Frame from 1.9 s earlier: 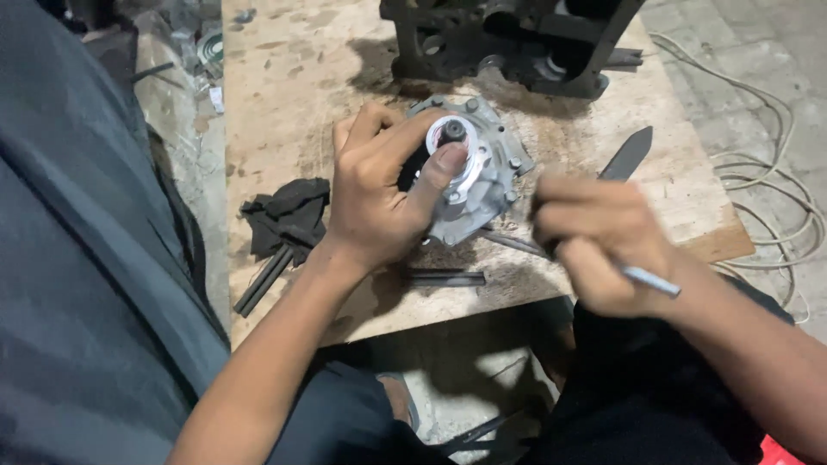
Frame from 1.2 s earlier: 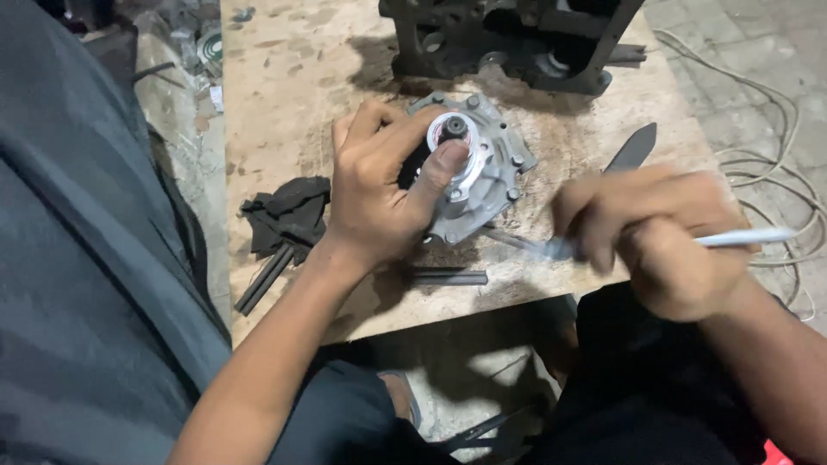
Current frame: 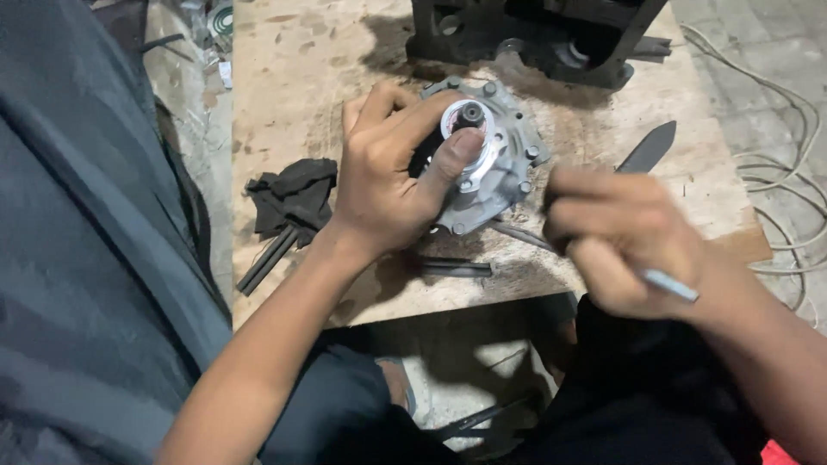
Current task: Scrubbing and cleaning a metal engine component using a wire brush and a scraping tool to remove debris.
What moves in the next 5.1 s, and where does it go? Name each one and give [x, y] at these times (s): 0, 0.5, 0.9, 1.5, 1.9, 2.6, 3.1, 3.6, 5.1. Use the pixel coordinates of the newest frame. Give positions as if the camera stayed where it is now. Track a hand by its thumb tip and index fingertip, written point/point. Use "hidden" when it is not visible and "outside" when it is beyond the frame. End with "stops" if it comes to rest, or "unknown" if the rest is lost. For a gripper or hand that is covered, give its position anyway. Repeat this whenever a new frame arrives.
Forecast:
thin wire brush with silver metal handle: [620, 265] [619, 254] [614, 234] [599, 176] [705, 114] [642, 201] [654, 191] [634, 213] [598, 249]
right hand: [584, 233]/[585, 259] [593, 228]/[563, 261] [515, 230]/[537, 225] [497, 199]/[527, 211] [606, 105]/[634, 133] [528, 169]/[564, 189] [522, 219]/[567, 236] [514, 238]/[557, 255] [499, 226]/[535, 247]

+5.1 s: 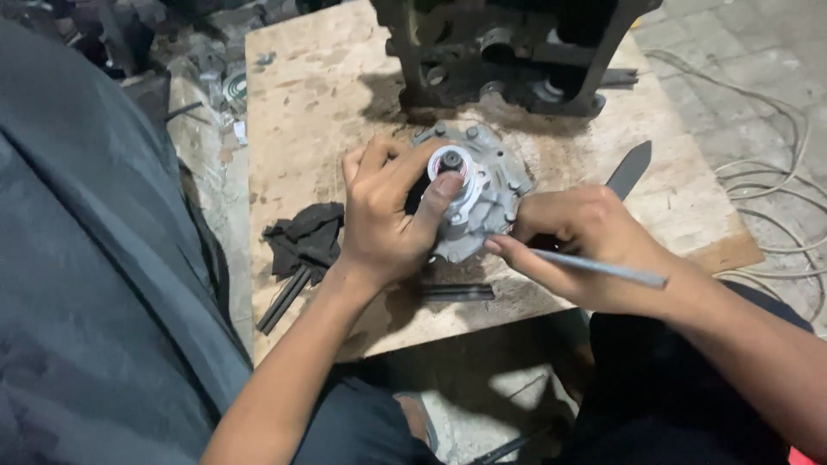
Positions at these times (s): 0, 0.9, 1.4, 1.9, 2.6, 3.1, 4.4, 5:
thin wire brush with silver metal handle: [576, 262] [601, 267] [578, 282] [576, 295] [590, 281] [559, 332] [609, 258] [618, 231]
right hand: [487, 249]/[521, 265] [496, 256]/[538, 284] [499, 271]/[512, 281] [490, 290]/[528, 298] [490, 254]/[527, 263] [471, 346]/[514, 342] [526, 241]/[558, 252] [517, 217]/[556, 250]

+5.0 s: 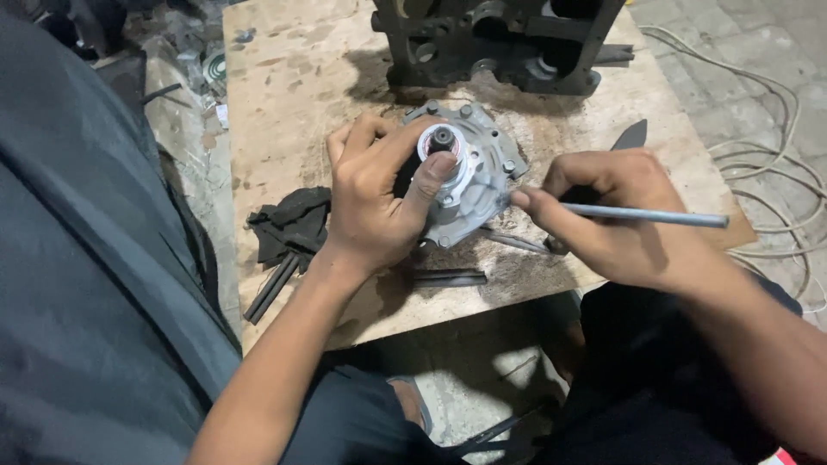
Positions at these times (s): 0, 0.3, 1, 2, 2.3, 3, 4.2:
thin wire brush with silver metal handle: [615, 212] [612, 204] [639, 172] [574, 272] [581, 268] [607, 222] [596, 217]
right hand: [511, 200]/[551, 233] [509, 193]/[547, 228] [536, 127]/[557, 162] [498, 227]/[528, 251] [501, 240]/[536, 256] [498, 236]/[537, 257] [497, 217]/[529, 240]

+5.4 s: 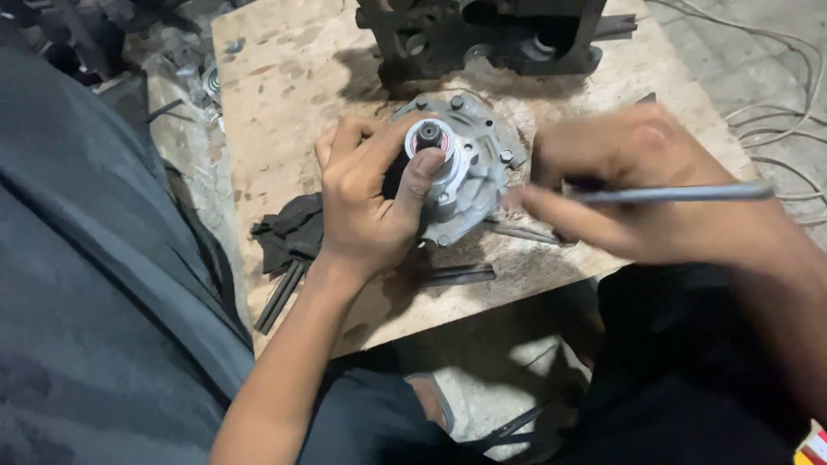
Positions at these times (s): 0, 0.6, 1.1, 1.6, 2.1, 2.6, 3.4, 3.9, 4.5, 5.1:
thin wire brush with silver metal handle: [636, 195] [621, 188] [624, 237] [617, 250] [616, 242] [591, 257] [586, 249] [579, 247] [611, 170] [657, 183]
right hand: [510, 201]/[566, 215] [509, 192]/[568, 207] [505, 206]/[550, 230] [502, 230]/[550, 241] [508, 283]/[572, 287] [509, 242]/[543, 261] [494, 248]/[545, 264] [488, 240]/[517, 252] [511, 170]/[547, 191] [530, 137]/[564, 166]

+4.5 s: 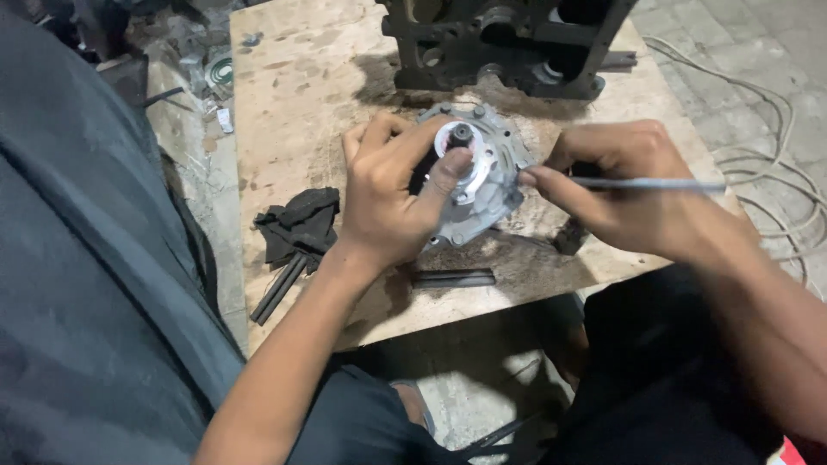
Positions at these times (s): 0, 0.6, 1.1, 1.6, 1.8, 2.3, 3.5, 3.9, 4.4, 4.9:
thin wire brush with silver metal handle: [620, 183] [663, 195] [626, 222] [613, 222] [615, 229] [608, 234] [605, 203] [596, 209] [582, 234] [649, 215]
right hand: [529, 177]/[559, 200] [551, 148]/[579, 177] [533, 178]/[567, 204] [507, 206]/[543, 235] [514, 258]/[532, 272] [511, 268]/[536, 281] [513, 234]/[528, 249] [496, 213]/[528, 233] [491, 236]/[527, 247] [533, 217]/[575, 243]

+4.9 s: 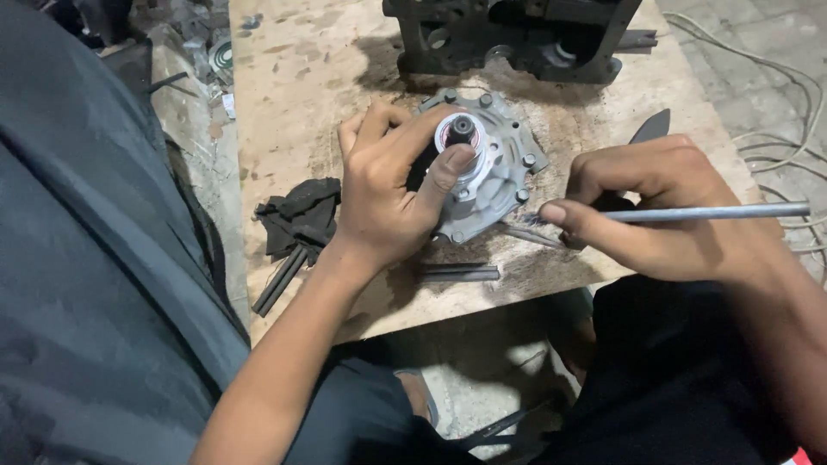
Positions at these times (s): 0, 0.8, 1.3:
right hand: [541, 215]/[585, 243] [555, 204]/[593, 229] [554, 215]/[562, 210]

